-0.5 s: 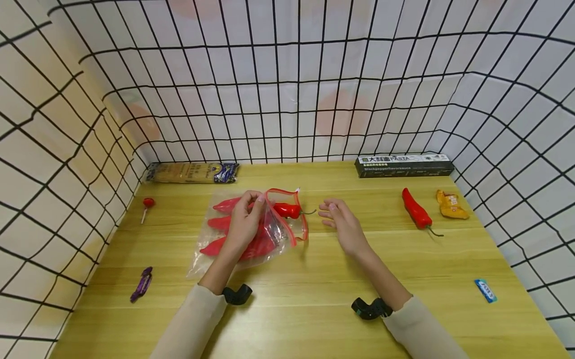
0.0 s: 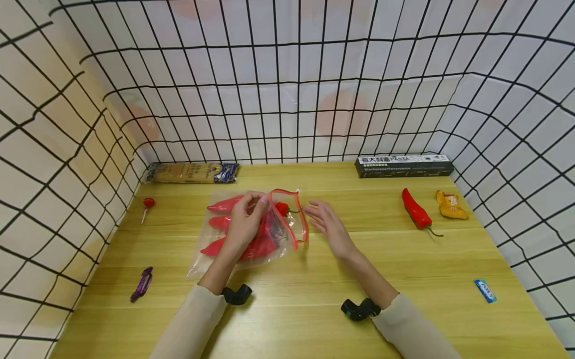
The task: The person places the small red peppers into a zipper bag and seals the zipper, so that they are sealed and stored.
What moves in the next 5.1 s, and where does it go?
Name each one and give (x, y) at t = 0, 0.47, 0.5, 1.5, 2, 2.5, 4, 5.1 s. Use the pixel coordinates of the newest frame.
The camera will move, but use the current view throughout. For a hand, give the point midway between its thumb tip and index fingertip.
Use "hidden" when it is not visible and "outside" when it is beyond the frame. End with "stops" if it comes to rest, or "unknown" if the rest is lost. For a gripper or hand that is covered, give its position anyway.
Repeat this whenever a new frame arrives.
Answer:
small red pepper: (415, 210) (415, 210) (415, 210) (415, 209) (394, 204) (319, 221) (277, 217) hidden
right hand: (319, 203) (311, 201) (315, 201) (424, 214) (410, 215) (342, 224) (314, 206) (313, 224)

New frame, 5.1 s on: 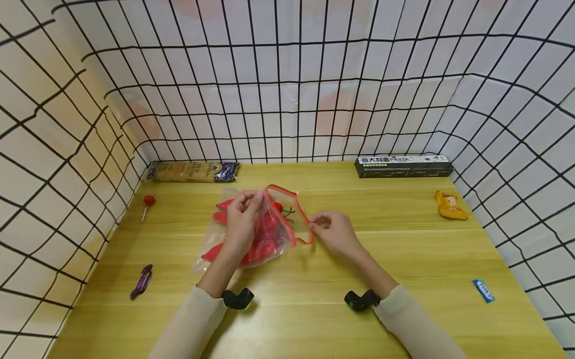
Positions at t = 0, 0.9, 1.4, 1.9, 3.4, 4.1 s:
clear zipper bag with red seal, holding peppers: (255, 228) (310, 210) (314, 212) (310, 210) (287, 197) (298, 193)
left hand: (267, 193) (288, 193) (265, 162) (266, 159) (234, 158) (244, 176)
right hand: (313, 223) (318, 151) (315, 156) (317, 143) (352, 171) (306, 159)

